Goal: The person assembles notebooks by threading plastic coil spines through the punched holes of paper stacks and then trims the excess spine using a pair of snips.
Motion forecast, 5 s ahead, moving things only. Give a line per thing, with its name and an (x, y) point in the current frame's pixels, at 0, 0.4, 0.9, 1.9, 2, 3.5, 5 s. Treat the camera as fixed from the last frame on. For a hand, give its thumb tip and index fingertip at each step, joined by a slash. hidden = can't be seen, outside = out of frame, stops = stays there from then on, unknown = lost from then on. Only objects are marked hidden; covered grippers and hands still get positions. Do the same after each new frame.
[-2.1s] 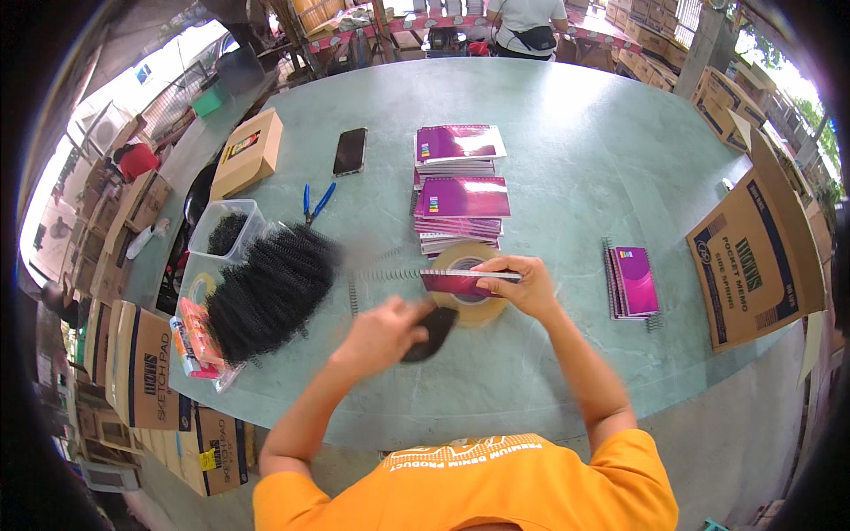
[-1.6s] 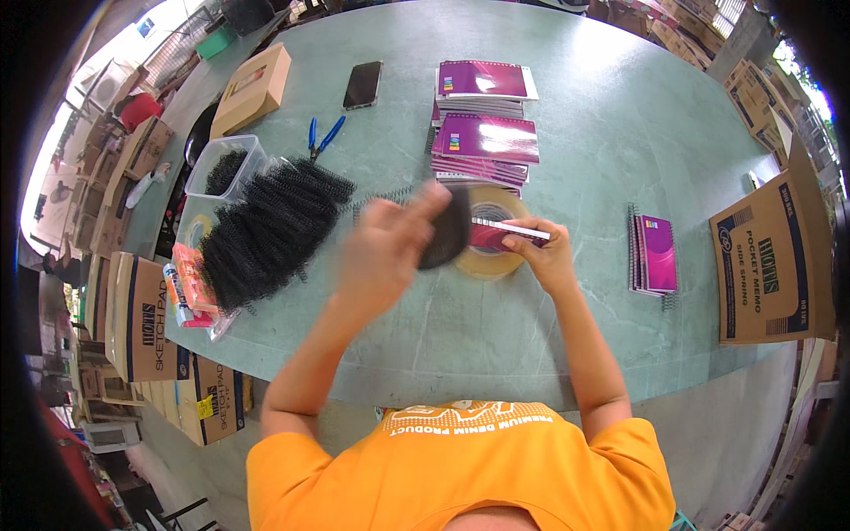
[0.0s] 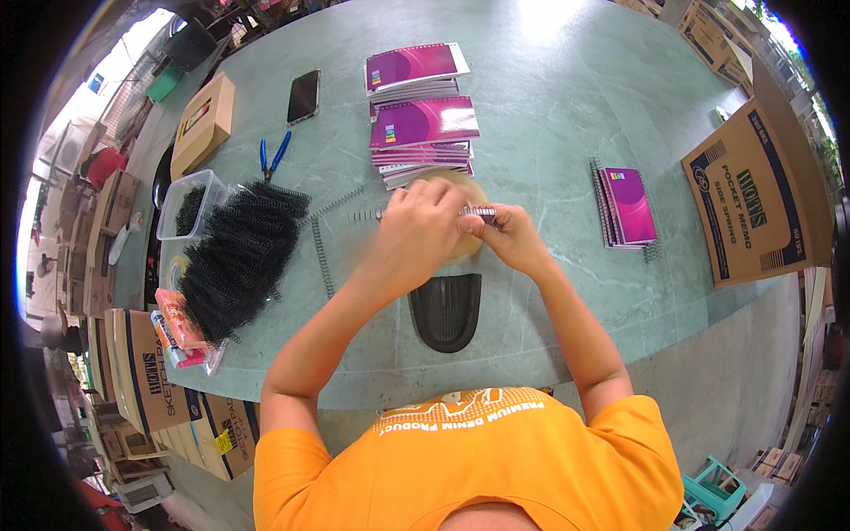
purple pocket notebook: (467, 216) (422, 219) (456, 216) (628, 198) (619, 192) (628, 206) (628, 206)
purple pocket notebook: (424, 122) (424, 122) (424, 122) (424, 122) (424, 122) (426, 207) (431, 207)
black plastic coil: (414, 214) (413, 207) (445, 202) (603, 189) (603, 189) hidden hidden
black plastic coil: (323, 258) (323, 258) (323, 258) (323, 258) (323, 258) (326, 261) (367, 222)
left hand: (466, 222)/(460, 203) (484, 227)/(491, 215) (434, 227)/(436, 207) (447, 246)/(451, 225) (418, 249)/(419, 230) (331, 241)/(316, 245) (375, 238)/(368, 233)
right hand: (463, 228)/(455, 218) (474, 228)/(468, 229) (505, 219)/(517, 185) (603, 222)/(640, 186) (600, 207)/(634, 170) (418, 205)/(415, 199) (414, 207)/(409, 199)

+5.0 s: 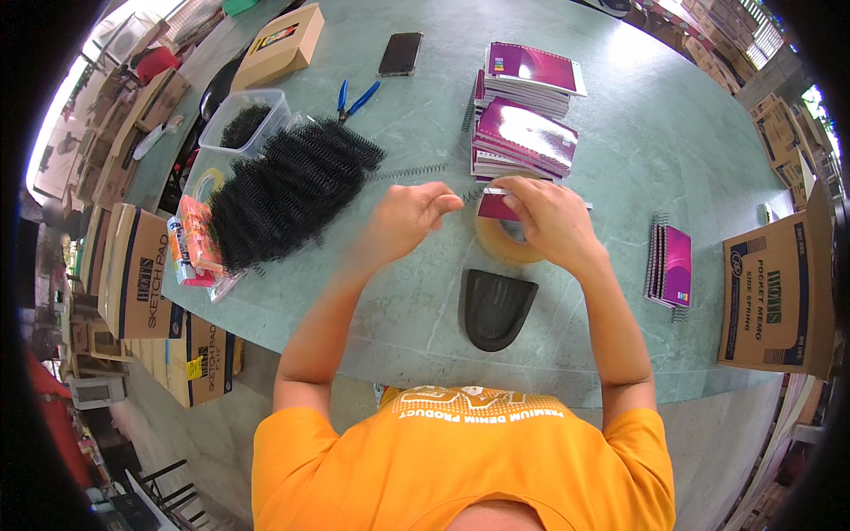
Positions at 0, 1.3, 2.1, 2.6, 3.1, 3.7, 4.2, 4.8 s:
black rubber pad: (497, 308) (485, 190) (533, 236) (501, 311) stops
purple pocket notebook: (521, 206) (538, 213) (554, 216) (530, 215) (510, 211) (539, 208) (641, 272) (674, 267)
black plastic coil: (458, 198) (509, 196) (515, 198) (516, 202) (503, 200) (535, 191) (663, 287) (663, 262)
left hand: (453, 216)/(445, 209) (465, 208)/(485, 168) (511, 226)/(544, 203) (540, 271)/(551, 247) (569, 237)/(577, 226) (510, 214)/(510, 195) (619, 315)/(633, 293) (536, 288)/(549, 270)
right hand: (504, 200)/(501, 190) (543, 220)/(541, 206) (536, 226)/(527, 206) (545, 227)/(538, 203) (550, 230)/(544, 231) (569, 233)/(580, 215) (642, 283)/(635, 264) (684, 277)/(688, 265)

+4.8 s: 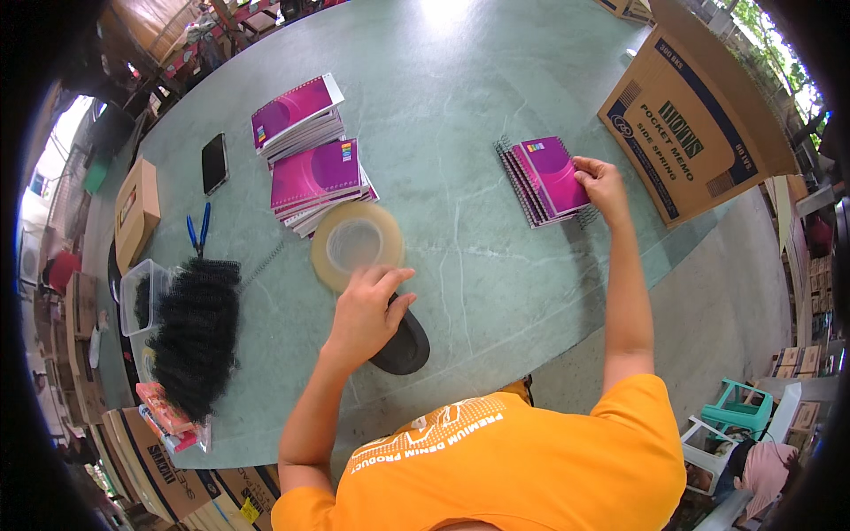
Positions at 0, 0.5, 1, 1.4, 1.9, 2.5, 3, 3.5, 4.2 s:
blue-handled snips: (199, 231) (199, 231) (199, 231) (199, 231) (199, 231) (199, 231) (199, 231) (249, 226) (218, 226)
purple pocket notebook: (316, 173) (299, 177) (323, 227) (329, 243) (331, 245) (340, 244) (334, 248) (340, 241) (340, 241)
black plastic coil: (264, 259) (264, 259) (265, 260) (270, 266) (284, 276) (268, 279) (247, 292) (265, 283) (270, 281)
left hand: (405, 299)/(405, 276) (407, 322)/(405, 307) (273, 258)/(265, 251) (277, 270)/(275, 264) (291, 267)/(302, 267) (293, 270)/(284, 261) (229, 209)/(222, 206) (254, 219)/(241, 231) (232, 223)/(227, 208)
right hand: (572, 175)/(571, 160) (326, 187)/(315, 170) (351, 224)/(331, 217) (340, 236)/(329, 228) (325, 253)/(315, 241) (314, 254)/(314, 242) (314, 258)/(312, 246) (328, 254)/(317, 244) (314, 250)/(313, 242)

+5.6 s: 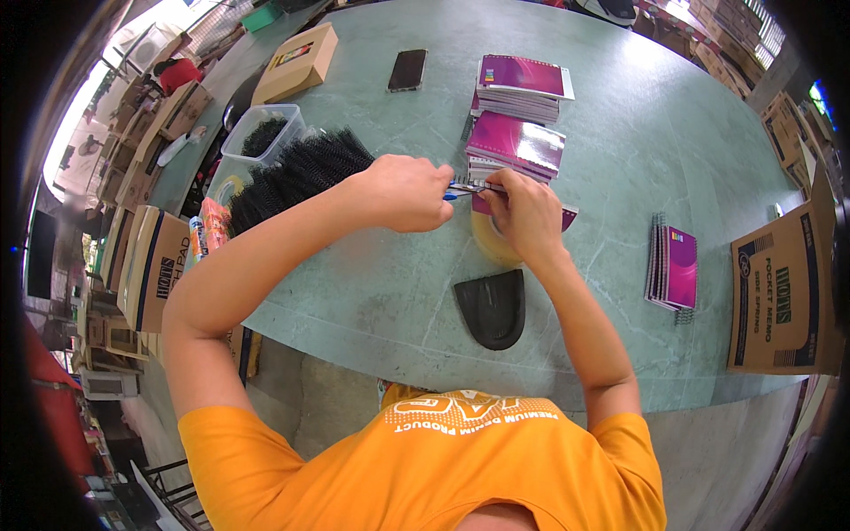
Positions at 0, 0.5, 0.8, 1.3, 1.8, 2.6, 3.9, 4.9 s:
black rubber pad: (491, 309) (491, 309) (491, 309) (491, 309) (468, 264) (478, 301) (466, 287) (466, 297)
blue-handled snips: (454, 192) (472, 193) (461, 197) (387, 234) stops
purple pocket notebook: (521, 207) (519, 210) (522, 211) (521, 209) (522, 207) (520, 211) (509, 217) (507, 218)
black plastic coil: (460, 182) (453, 181) (449, 181) (442, 180) (433, 182) (444, 200) (469, 206) (431, 198)
left hand: (435, 205)/(422, 190) (438, 203)/(431, 188) (431, 212)/(423, 201) (465, 273)/(442, 245) (458, 241)/(481, 213) (477, 284)/(480, 261) (470, 213)/(459, 198) (452, 281)/(437, 250)
right hand: (484, 196)/(494, 188) (483, 199)/(493, 193) (483, 204)/(492, 196) (478, 194)/(488, 184) (538, 215)/(536, 198) (538, 223)/(540, 200) (485, 220)/(493, 208) (494, 216)/(501, 204)

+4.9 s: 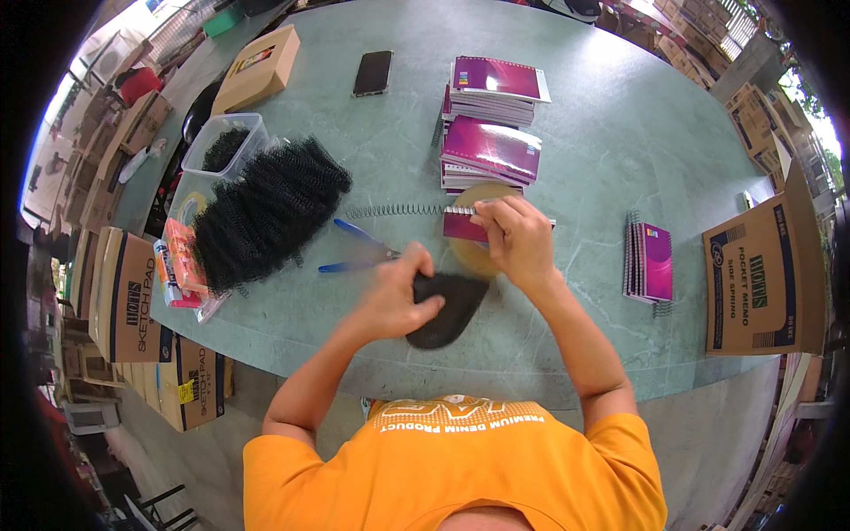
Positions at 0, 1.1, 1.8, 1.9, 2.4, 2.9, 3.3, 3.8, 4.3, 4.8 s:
black rubber pad: (448, 309) (485, 260) (473, 330) stops
purple pocket notebook: (485, 226) (488, 226) (485, 232) (500, 232) (498, 232) (472, 226) (466, 226) (500, 235) (604, 248) (662, 267)
black plastic coil: (405, 210) (435, 206) (453, 225) (446, 214) (491, 227) (459, 211) (460, 214) (503, 225) (615, 266) (626, 262)
left hand: (431, 293)/(414, 263) (460, 259)/(483, 233) (494, 292)/(495, 265) (500, 257)/(500, 233) (497, 241)/(492, 218) (527, 249)/(534, 225) (528, 250)/(535, 238) (484, 232)/(490, 215) (575, 276)/(588, 267) (653, 247)/(665, 249)
right hand: (471, 225)/(478, 212) (509, 240)/(504, 222) (512, 241)/(503, 223) (516, 239)/(506, 221) (519, 240)/(517, 226) (519, 244)/(521, 237) (519, 249)/(524, 241) (528, 243)/(531, 236) (626, 262)/(609, 242) (700, 277)/(701, 266)

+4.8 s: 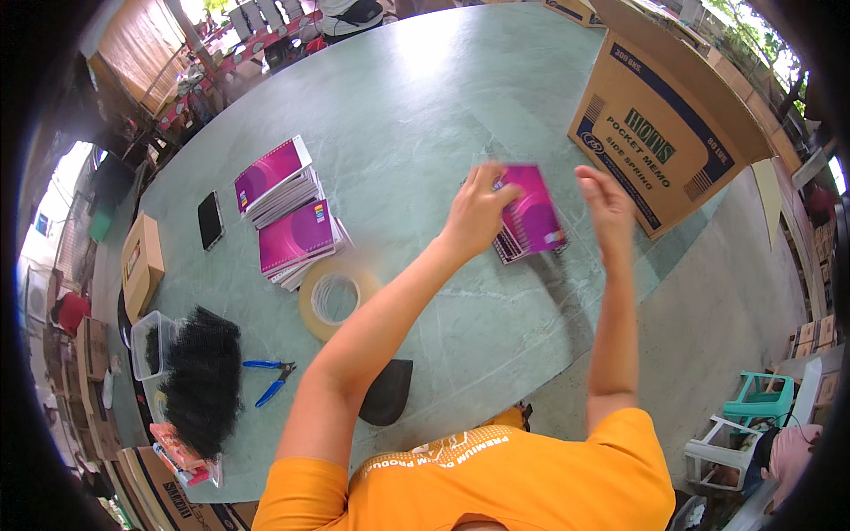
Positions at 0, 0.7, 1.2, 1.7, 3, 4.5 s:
purple pocket notebook: (296, 235) (296, 235) (300, 238) (313, 296) (323, 291) (324, 292)
black plastic coil: (478, 238) (498, 218) stops
black plastic coil: hidden hidden hidden hidden (245, 294) (275, 316)
left hand: (504, 200)/(515, 192) (449, 241)/(449, 235) (300, 274)/(292, 252) (316, 307)/(309, 296) (248, 289)/(253, 284) (287, 322)/(274, 314)
right hand: (573, 188)/(573, 174) (541, 195)/(538, 166) (336, 255)/(312, 248) (316, 299)/(304, 289) (309, 302)/(298, 291) (296, 312)/(289, 295)

